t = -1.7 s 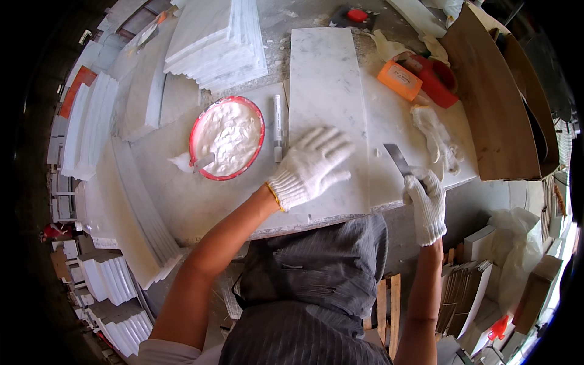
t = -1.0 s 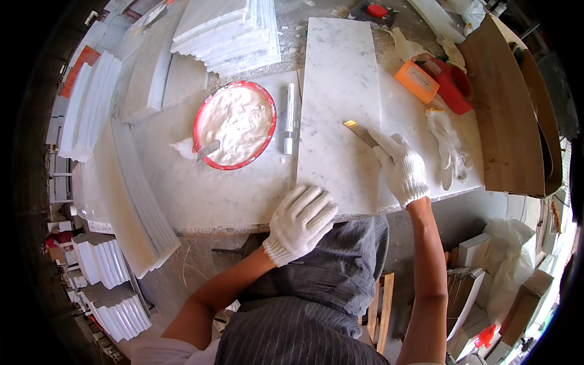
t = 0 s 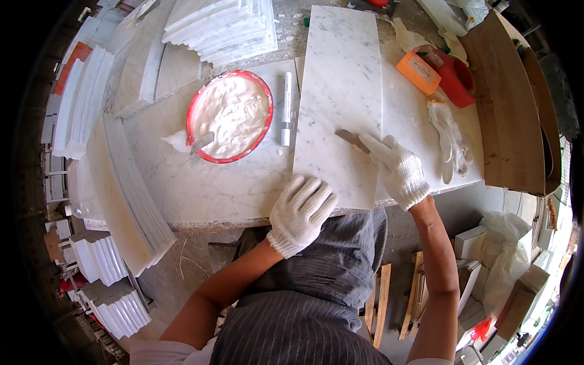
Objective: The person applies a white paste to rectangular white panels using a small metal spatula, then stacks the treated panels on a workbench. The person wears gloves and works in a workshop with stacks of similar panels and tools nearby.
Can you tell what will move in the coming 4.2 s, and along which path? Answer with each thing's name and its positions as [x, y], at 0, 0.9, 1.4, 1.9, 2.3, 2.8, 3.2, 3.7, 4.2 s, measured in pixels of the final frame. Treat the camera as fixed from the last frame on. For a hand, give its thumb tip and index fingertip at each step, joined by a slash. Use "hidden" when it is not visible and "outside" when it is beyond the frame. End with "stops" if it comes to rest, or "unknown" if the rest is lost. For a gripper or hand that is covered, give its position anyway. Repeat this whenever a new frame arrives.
small flat metal spatula: [352, 140] [352, 136] [361, 187] [388, 224] [389, 213] [387, 214] [393, 210] [415, 208] [407, 200]
left hand: [326, 211]/[330, 200] [326, 210]/[329, 200] [326, 208]/[331, 198] [363, 184]/[368, 155] [371, 180]/[369, 149] [361, 199]/[358, 179] [352, 194]/[354, 166] [352, 221]/[362, 194] [372, 185]/[366, 150]
right hand: [377, 158]/[366, 138] [381, 151]/[368, 134] [395, 187]/[382, 170] [387, 244]/[378, 231] [384, 233]/[378, 228] [381, 233]/[376, 226] [387, 227]/[382, 225] [405, 225]/[401, 220] [400, 219]/[395, 216]

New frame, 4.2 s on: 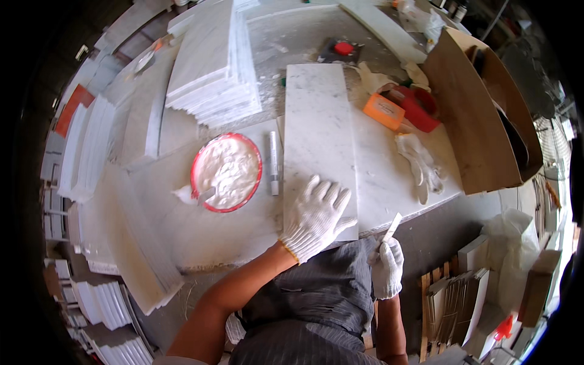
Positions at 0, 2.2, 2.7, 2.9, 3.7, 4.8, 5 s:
small flat metal spatula: [391, 228] [395, 230] [394, 231] [397, 228] [386, 213] [250, 175] [244, 179]
left hand: [356, 219]/[347, 190] [322, 238]/[317, 217] [324, 237]/[316, 216] [318, 259]/[313, 238] [324, 237]/[319, 216] [260, 245]/[260, 239] [265, 239]/[263, 230]
right hand: [387, 245]/[383, 243] [391, 244]/[383, 243] [389, 243]/[384, 240] [393, 242]/[385, 241] [386, 238]/[393, 218] [267, 175]/[265, 157] [364, 157]/[368, 137]

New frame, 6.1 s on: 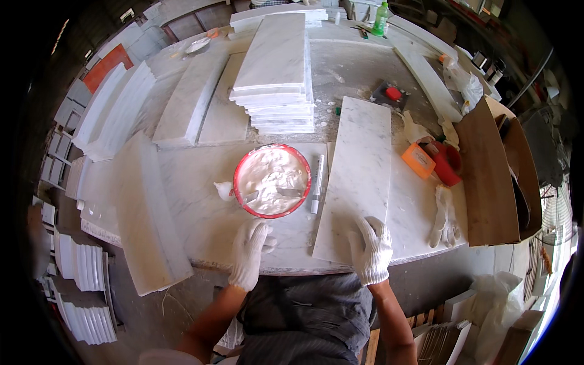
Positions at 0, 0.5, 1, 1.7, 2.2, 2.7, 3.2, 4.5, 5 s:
white marble panel: [360, 175] [360, 175] [360, 175] [360, 175] [360, 175] [369, 179] [400, 137] [364, 178] [366, 207]
small flat metal spatula: [290, 192] [293, 205] [287, 241] [295, 192] stops
red bowl of white paste: [273, 181] [274, 193] [273, 222] [277, 180] stops
left hand: [264, 226]/[264, 222] [269, 225]/[274, 228] [254, 250]/[262, 243] [315, 269]/[315, 253] [334, 280]/[334, 264] [317, 263]/[330, 251] [311, 236]/[327, 218] [345, 230]/[346, 221] [348, 274]/[342, 267]
right hand: [357, 234]/[361, 219] [362, 233]/[365, 220] [363, 234]/[366, 221] [375, 270]/[385, 254] [379, 276]/[395, 260] [409, 261]/[409, 246] [495, 152]/[477, 159] [397, 258]/[390, 229] [393, 294]/[383, 266]

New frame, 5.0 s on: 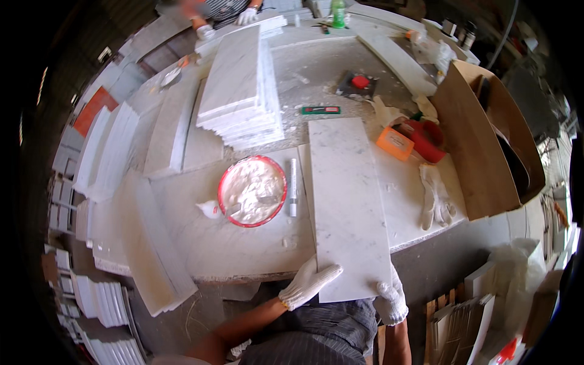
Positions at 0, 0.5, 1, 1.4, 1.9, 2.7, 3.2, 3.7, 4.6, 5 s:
orange box: [395, 143] [395, 143] [395, 143] [395, 143] [395, 147] [426, 185] stops
red tape dispenser: [425, 139] [425, 139] [425, 139] [425, 139] [425, 139] [424, 138] [434, 148] [435, 154] stops
spare white knit glove: [435, 196] [435, 196] [435, 196] [439, 190] [452, 208] stops
cream rubber glove: [386, 112] [386, 112] [386, 112] [386, 112] [386, 112] [386, 112] [386, 112] [385, 113] [372, 101] [372, 101]
left hand: [339, 270]/[334, 264] [331, 291]/[324, 287] [334, 306]/[325, 302] [312, 268]/[310, 261] [299, 258]/[299, 250] [298, 258]/[300, 251] [299, 259]/[300, 251] [299, 258]/[301, 251] [302, 257]/[303, 248] [308, 274]/[308, 268]
right hand: [385, 284]/[376, 257] [395, 258]/[385, 261] [391, 293]/[390, 289] [412, 196]/[420, 177] [394, 164]/[406, 140] [428, 154]/[438, 139] [436, 157]/[443, 153] [399, 130]/[396, 128] [349, 330]/[341, 313] [420, 276]/[410, 269]

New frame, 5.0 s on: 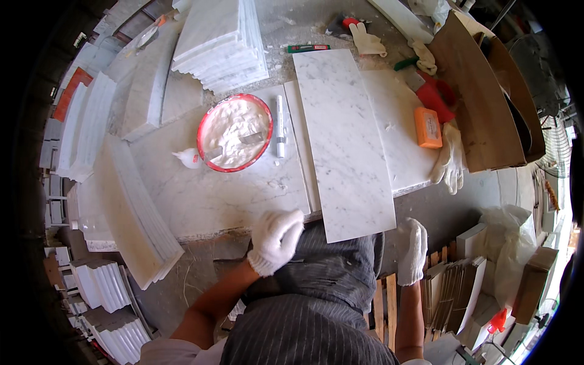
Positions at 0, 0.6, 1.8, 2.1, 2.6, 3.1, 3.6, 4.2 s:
white marble panel: [345, 137] [344, 139] [335, 122] [209, 137] [120, 213] [116, 216] [123, 218] [120, 209]
left hand: [301, 223]/[301, 217] [323, 231]/[324, 231] [318, 233]/[302, 217] [235, 257]/[221, 236] [136, 275]/[138, 266] [124, 267]/[129, 257] [120, 262]/[126, 252] [98, 240]/[96, 232]
right hand: [421, 228]/[409, 219] [396, 202]/[378, 199] [360, 241]/[365, 210] [271, 271]/[280, 222] [149, 263]/[160, 249] [129, 260]/[146, 250] [152, 266]/[165, 252] [307, 248]/[308, 243]

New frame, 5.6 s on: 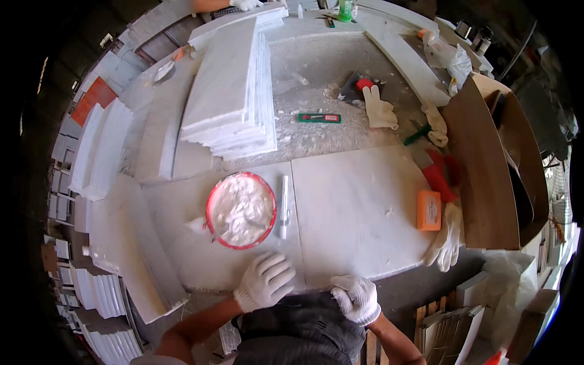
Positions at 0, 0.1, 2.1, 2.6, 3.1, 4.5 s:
right hand: [332, 287]/[333, 277] [331, 278]/[334, 266] [320, 238]/[316, 228] [319, 233]/[313, 224] [323, 235]/[316, 227] [322, 223]/[314, 212]

